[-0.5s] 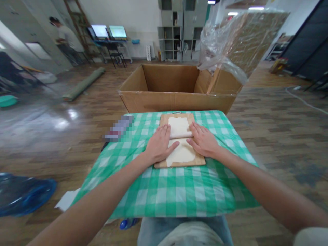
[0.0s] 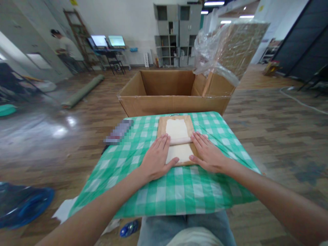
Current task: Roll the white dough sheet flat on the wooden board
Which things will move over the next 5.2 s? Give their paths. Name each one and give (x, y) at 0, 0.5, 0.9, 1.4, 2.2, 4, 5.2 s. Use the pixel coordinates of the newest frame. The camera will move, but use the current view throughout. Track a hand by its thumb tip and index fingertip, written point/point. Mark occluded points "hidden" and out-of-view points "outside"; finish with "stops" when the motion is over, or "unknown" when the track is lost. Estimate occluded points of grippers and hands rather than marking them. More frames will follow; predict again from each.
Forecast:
pale wooden rolling pin: (180, 141) (176, 127) (178, 133) (181, 142) (176, 123) (180, 129) (176, 130)
left hand: (178, 159)/(171, 138) (171, 123)/(170, 119) (176, 136)/(168, 124) (177, 161)/(171, 140) (171, 111)/(169, 112) (176, 128)/(173, 120) (170, 122)/(167, 116)
right hand: (190, 158)/(191, 136) (178, 121)/(180, 115) (184, 135)/(189, 122) (190, 168)/(193, 142) (181, 112)/(185, 115) unknown

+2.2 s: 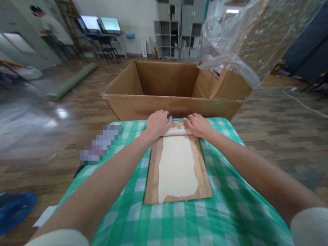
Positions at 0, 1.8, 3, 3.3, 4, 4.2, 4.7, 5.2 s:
pale wooden rolling pin: (176, 132) (182, 141) (177, 142) (177, 155) (178, 153) (177, 142) (178, 158) (181, 176)
left hand: (171, 117)/(168, 117) (177, 140)/(173, 129) (170, 133)/(166, 123) (170, 154)/(164, 138) (173, 154)/(166, 138) (174, 133)/(167, 121) (178, 171)/(166, 145) (175, 214)/(168, 175)

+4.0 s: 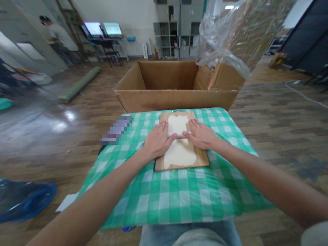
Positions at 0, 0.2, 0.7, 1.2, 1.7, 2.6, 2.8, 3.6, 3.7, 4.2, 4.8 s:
pale wooden rolling pin: (180, 135) (179, 127) (180, 138) (182, 149) (179, 130) (183, 153) (180, 152) (181, 159) (181, 160) (181, 158) (177, 158)
left hand: (175, 135)/(169, 124) (176, 119)/(170, 111) (180, 147)/(170, 128) (179, 176)/(172, 149) (173, 127)/(170, 120) (178, 183)/(173, 154) (180, 181)/(173, 152) (176, 155)/(171, 139) (176, 158)/(171, 141) (173, 151)/(172, 140) (175, 120)/(173, 116)
right hand: (183, 135)/(188, 122) (181, 120)/(188, 110) (183, 141)/(190, 123) (189, 174)/(194, 145) (182, 127)/(182, 117) (195, 180)/(194, 151) (188, 151)/(186, 135) (184, 165)/(185, 143) (184, 170)/(185, 146) (185, 168)/(184, 146) (190, 159)/(189, 156)

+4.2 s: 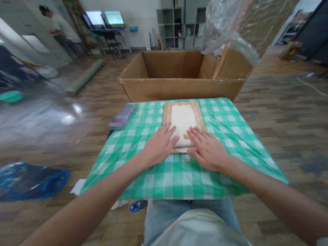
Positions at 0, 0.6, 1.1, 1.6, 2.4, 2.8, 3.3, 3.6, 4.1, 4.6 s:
pale wooden rolling pin: (183, 143) (180, 144) (181, 142) (182, 139) (183, 138) (179, 139) (182, 128) (183, 134) (189, 136) (187, 145)
left hand: (176, 136)/(175, 128) (178, 109)/(176, 106) (180, 108)/(176, 106) (182, 104)/(177, 103) (181, 102)/(177, 103) (177, 113)/(177, 112) (176, 119)/(178, 112) (166, 131)/(165, 124) (170, 143)/(170, 144) (170, 132)/(172, 135)
right hand: (187, 153)/(187, 133) (192, 145)/(191, 142) (192, 144)/(191, 141) (194, 141)/(193, 141) (195, 140)/(191, 132) (190, 141)/(186, 132) (187, 121)/(187, 115) (192, 136)/(190, 130) (194, 140)/(197, 141) (193, 145)/(191, 138)

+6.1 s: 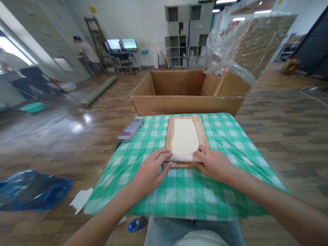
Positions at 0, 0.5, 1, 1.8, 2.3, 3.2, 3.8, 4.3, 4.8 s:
left hand: (171, 163)/(175, 157) (177, 161)/(176, 146) (179, 143)/(176, 133) (179, 150)/(176, 140) (178, 162)/(174, 145) (181, 147)/(174, 134) (180, 142)/(174, 132) (180, 154)/(174, 139) (181, 150)/(173, 136)
right hand: (193, 163)/(196, 160) (196, 163)/(191, 150) (194, 146)/(191, 138) (194, 151)/(194, 138) (194, 161)/(197, 142) (193, 147)/(194, 134) (192, 144)/(195, 133) (195, 154)/(196, 138) (193, 150)/(196, 134)

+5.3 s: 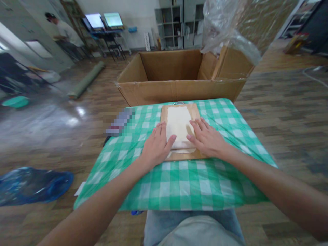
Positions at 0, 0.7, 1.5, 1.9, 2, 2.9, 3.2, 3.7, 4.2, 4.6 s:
pale wooden rolling pin: (181, 145) (182, 143) (181, 136) (182, 134) (181, 131) (184, 152) (182, 145) (181, 137) stops
left hand: (174, 136)/(166, 124) (175, 135)/(165, 122) (178, 127)/(169, 113) (180, 124)/(170, 113) (180, 119)/(169, 109) (182, 170)/(175, 145) (180, 154)/(174, 133) (177, 133)/(171, 121) (179, 139)/(172, 126) (179, 136)/(170, 121)
right hand: (188, 138)/(190, 124) (185, 134)/(190, 120) (183, 127)/(187, 116) (183, 124)/(186, 111) (182, 122)/(184, 111) (187, 177)/(192, 142) (186, 156)/(189, 131) (183, 134)/(187, 119) (183, 139)/(186, 125) (183, 138)/(187, 121)

